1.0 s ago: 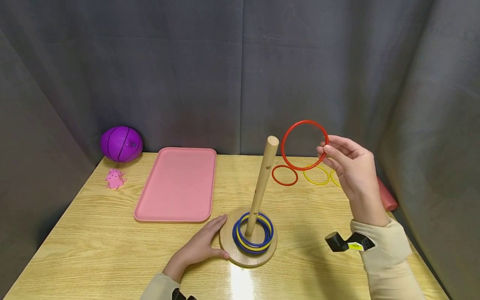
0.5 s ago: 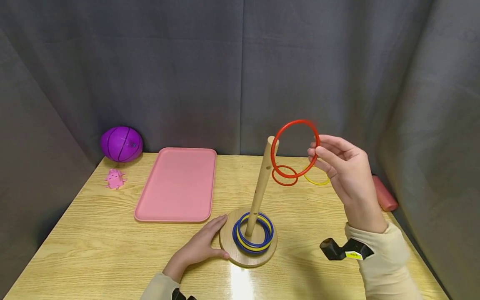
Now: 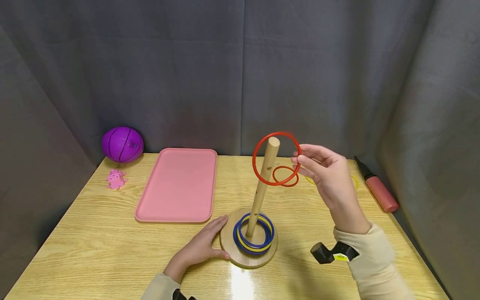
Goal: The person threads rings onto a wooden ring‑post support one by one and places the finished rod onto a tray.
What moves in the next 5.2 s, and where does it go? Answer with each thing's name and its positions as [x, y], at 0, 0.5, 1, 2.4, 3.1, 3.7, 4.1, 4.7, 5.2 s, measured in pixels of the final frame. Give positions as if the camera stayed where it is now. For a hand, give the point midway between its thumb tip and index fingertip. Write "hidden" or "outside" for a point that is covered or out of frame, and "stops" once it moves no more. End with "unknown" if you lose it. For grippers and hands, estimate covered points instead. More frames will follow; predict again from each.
red plastic ring: [277, 158] [265, 182] [259, 204] [257, 230] stops
red plastic ring: [285, 176] [285, 176] [285, 176] [285, 176] [285, 176] [285, 176] [285, 176] [285, 178] [284, 187]
right hand: [296, 153] [282, 174] [274, 193] [268, 214] [287, 184] [293, 174] [290, 173] [287, 176] [287, 184]

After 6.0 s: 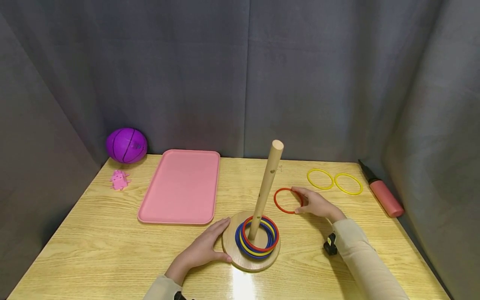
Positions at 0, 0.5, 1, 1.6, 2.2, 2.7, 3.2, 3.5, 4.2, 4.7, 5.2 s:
red plastic ring: [288, 201] [289, 201] [288, 203] [291, 199] [283, 177] [297, 152] [302, 149] [283, 157] [269, 190] [263, 220] [262, 231]
right hand: [291, 196] [293, 189] [294, 191] [298, 187] [294, 169] [310, 149] [316, 145] [302, 152] [286, 182] [275, 205] [271, 213]

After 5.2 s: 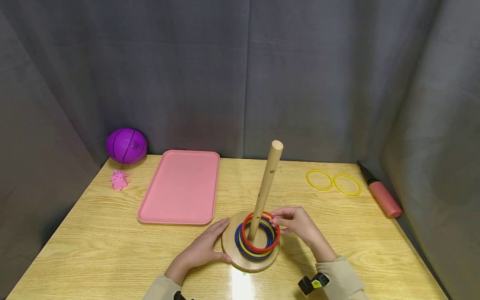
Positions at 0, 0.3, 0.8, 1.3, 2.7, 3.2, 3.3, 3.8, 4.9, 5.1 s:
yellow plastic ring: [319, 180] [319, 180] [319, 180] [319, 180] [319, 180] [318, 179] [318, 179] [317, 179] [306, 194] [303, 200]
right hand: [271, 214] [270, 215] [269, 217] [278, 207] [319, 178] [318, 180] [318, 180] [318, 180] [307, 192] [305, 196]

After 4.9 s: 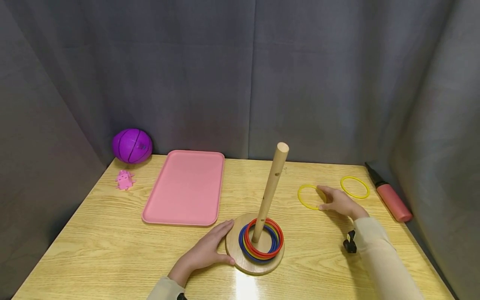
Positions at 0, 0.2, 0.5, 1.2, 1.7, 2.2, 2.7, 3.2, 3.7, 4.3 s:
yellow plastic ring: [312, 197] [308, 202] [304, 211] [299, 222] [299, 222] [301, 224] [303, 219] [303, 198] [307, 172] [306, 151]
right hand: [313, 194] [310, 198] [307, 206] [302, 215] [303, 207] [306, 209] [311, 205] [313, 188] [318, 165] [319, 145]

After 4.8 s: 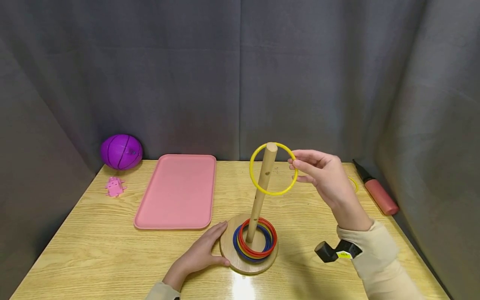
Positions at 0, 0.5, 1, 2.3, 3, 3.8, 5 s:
yellow plastic ring: [274, 168] [265, 200] [261, 227] [260, 239] stops
right hand: [289, 158] [279, 185] [270, 207] [294, 195] [332, 179] [343, 187] [346, 191]

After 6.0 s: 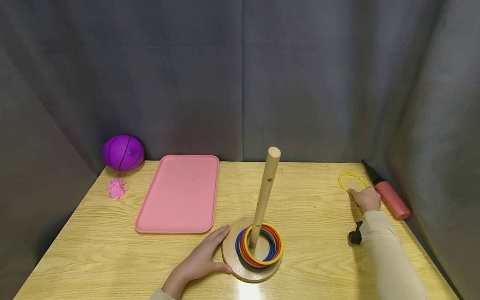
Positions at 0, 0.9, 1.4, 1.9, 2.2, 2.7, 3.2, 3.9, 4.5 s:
yellow plastic ring: [353, 184] [348, 188] [346, 195] [344, 199] [340, 199] [334, 196] [326, 199] [318, 211] [311, 225]
right hand: [353, 190] [351, 192] [347, 194] [346, 197] [342, 197] [336, 194] [329, 196] [322, 205] [314, 218]

